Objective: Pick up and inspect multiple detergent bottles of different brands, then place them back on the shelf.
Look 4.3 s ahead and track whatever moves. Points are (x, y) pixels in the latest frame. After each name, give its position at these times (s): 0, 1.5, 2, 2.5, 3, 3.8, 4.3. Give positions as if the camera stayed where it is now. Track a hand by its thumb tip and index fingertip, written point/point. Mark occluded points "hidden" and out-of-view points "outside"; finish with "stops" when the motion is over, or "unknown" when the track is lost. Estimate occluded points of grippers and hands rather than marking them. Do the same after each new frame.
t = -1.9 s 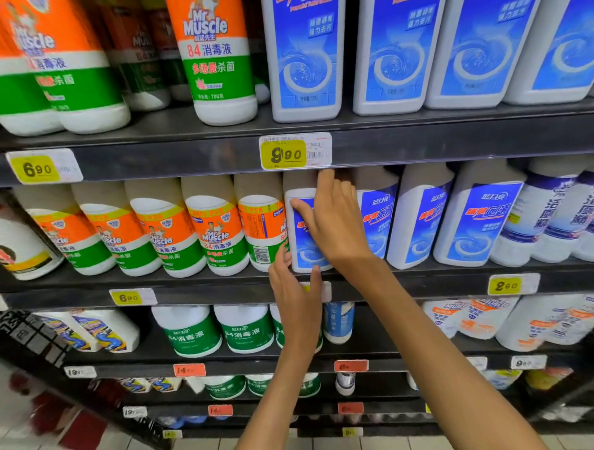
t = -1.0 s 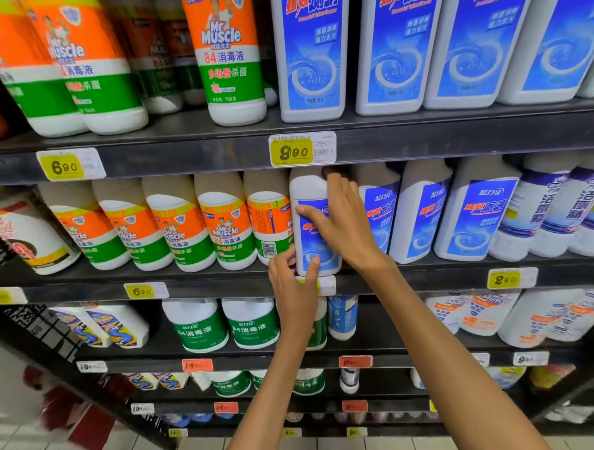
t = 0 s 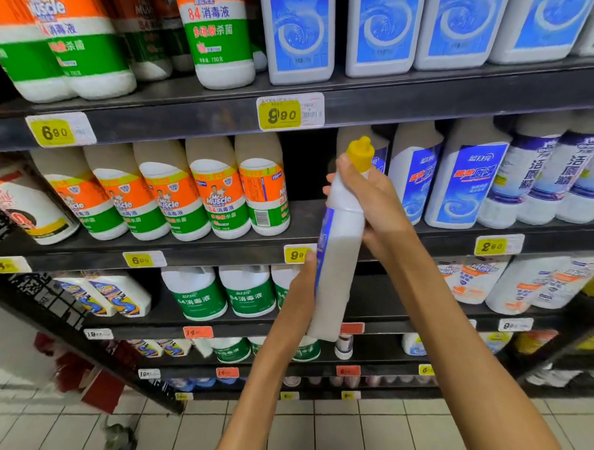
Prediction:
white toilet cleaner bottle with blue label and yellow cap: (340, 241) (339, 266) (347, 230) (339, 227) (356, 228) (338, 246) (303, 212)
left hand: (311, 249)/(346, 270) (343, 276)/(356, 273) (333, 273)/(337, 257) (364, 288)/(330, 235) (356, 287)/(331, 229) (312, 249)/(340, 260) (301, 235)/(300, 228)
right hand: (338, 158)/(331, 168) (333, 176)/(330, 182) (358, 182)/(341, 135) (315, 242)/(311, 185) (331, 236)/(332, 215) (333, 177)/(330, 196) (282, 173)/(297, 165)

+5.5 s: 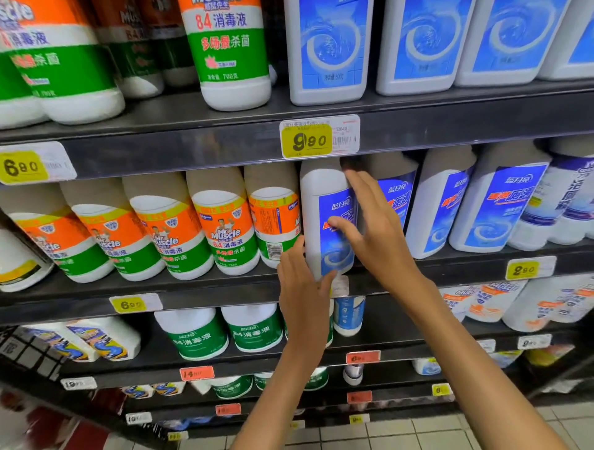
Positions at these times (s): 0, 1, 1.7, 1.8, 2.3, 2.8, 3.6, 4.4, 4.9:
white toilet cleaner bottle with blue label and yellow cap: (328, 220) (323, 205) stops
orange and green Mr Muscle bottle: (276, 215) (276, 215) (268, 213) (267, 213) (263, 235) (257, 303) (267, 312) (265, 324) (255, 293)
left hand: (335, 268)/(304, 240) (282, 271)/(254, 248) (285, 280)/(263, 253) (286, 282)/(262, 252) (282, 293)/(248, 254) (228, 393)/(258, 333) (204, 321)/(262, 313) (222, 362)/(274, 340) (282, 372)/(252, 306)
right hand: (331, 217)/(347, 174) (259, 212)/(284, 183) (240, 187)/(275, 181) (237, 187)/(271, 182) (233, 187)/(267, 181) (262, 211)/(248, 212) (257, 213)/(261, 221) (262, 232)/(259, 252) (223, 241)/(228, 205)

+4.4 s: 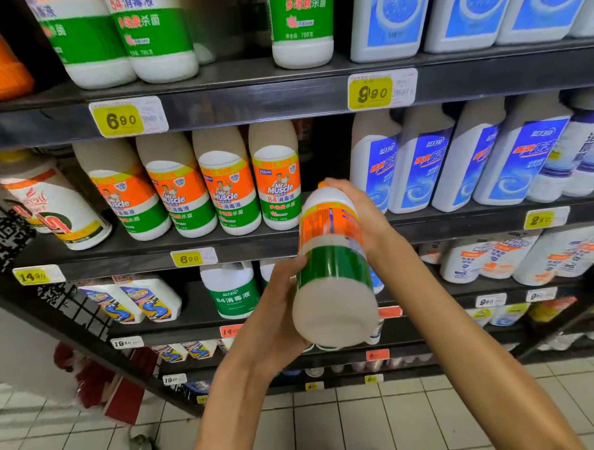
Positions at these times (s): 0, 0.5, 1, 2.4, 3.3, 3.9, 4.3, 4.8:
orange and green Mr Muscle bottle: (332, 255) (329, 223) (336, 215) (336, 230) (322, 192) (325, 176) (324, 171) (320, 172)
left hand: (321, 267)/(346, 264) (353, 289)/(320, 241) (348, 282)/(319, 219) (324, 228)/(352, 238) (339, 213)/(323, 198) (337, 204)/(308, 180) (332, 223)/(302, 186) (328, 221)/(302, 193)
right hand: (322, 181)/(321, 198) (318, 171)/(309, 148) (331, 210)/(315, 167) (346, 141)/(316, 154) (312, 142)/(338, 117) (316, 142)/(335, 118) (315, 149)/(339, 124) (325, 176)/(342, 136)

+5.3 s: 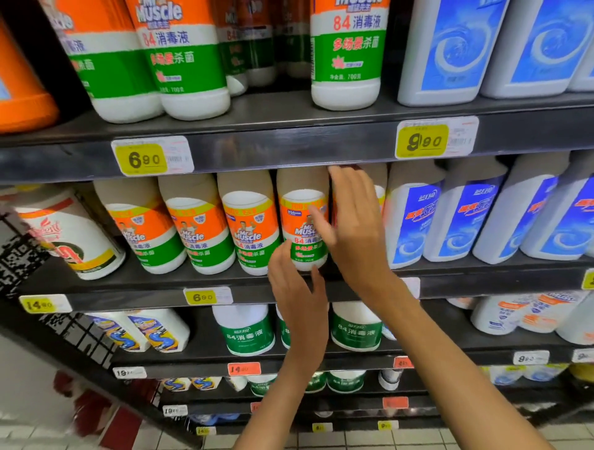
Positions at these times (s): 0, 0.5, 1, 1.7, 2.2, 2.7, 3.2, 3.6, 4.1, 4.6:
orange and green Mr Muscle bottle: (304, 219) (295, 218) (301, 240) (306, 302) (313, 339) (330, 358) (332, 336) (321, 331) (308, 313) (297, 311)
left hand: (312, 267)/(289, 241) (314, 269)/(284, 245) (322, 297)/(287, 260) (296, 353)/(304, 319) (280, 354)/(340, 357) (308, 419)/(375, 396) (341, 389)/(333, 344) (335, 412)/(315, 332) (298, 374)/(283, 306) (298, 364)/(303, 320)
right hand: (319, 198)/(340, 175) (273, 192)/(302, 187) (278, 208)/(314, 174) (311, 208)/(303, 217) (323, 234)/(298, 235) (323, 254)/(305, 269) (330, 230)/(330, 242) (339, 311)/(299, 256) (313, 333)/(297, 233) (295, 273)/(305, 218)

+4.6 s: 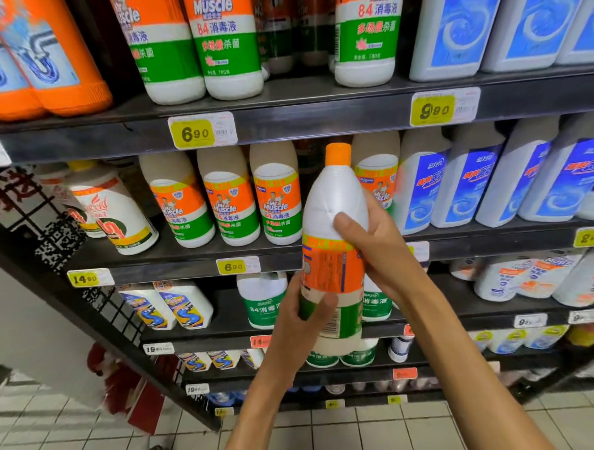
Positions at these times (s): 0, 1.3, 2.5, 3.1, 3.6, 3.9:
orange and green Mr Muscle bottle: (334, 252) (325, 188) (322, 181) (313, 176) stops
left hand: (339, 292)/(335, 268) (346, 243)/(310, 203) (342, 233)/(306, 203) (297, 235)/(259, 215) (288, 243)/(256, 219) (287, 248)/(257, 220)
right hand: (335, 216)/(335, 179) (324, 166)/(337, 148) (325, 179)/(344, 151) (269, 180)/(291, 153) (244, 171)/(276, 166) (241, 173)/(272, 162)

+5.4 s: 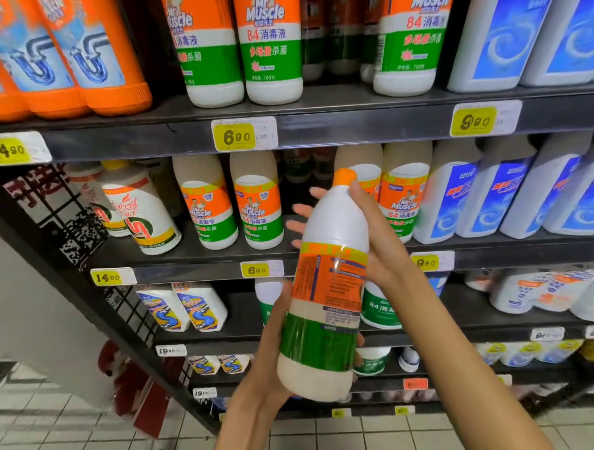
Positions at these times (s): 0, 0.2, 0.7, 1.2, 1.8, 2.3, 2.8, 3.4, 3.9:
orange and green Mr Muscle bottle: (328, 288) (335, 299) (321, 288) (329, 284) (338, 270) (352, 259) (335, 239) (333, 253) (329, 258)
left hand: (307, 285)/(352, 306) (307, 292)/(357, 314) (294, 303)/(345, 292) (318, 314)/(340, 299) (351, 339)/(335, 289) (352, 338)/(326, 264) (321, 284)/(314, 266) (344, 303)/(337, 277) (343, 304)/(333, 284)
right hand: (343, 185)/(310, 191) (344, 201)/(319, 213) (325, 205)/(303, 225) (331, 199)/(308, 209) (337, 217)/(337, 188) (351, 268)/(348, 203) (312, 235)/(335, 170) (326, 188)/(314, 180) (309, 214)/(326, 190)

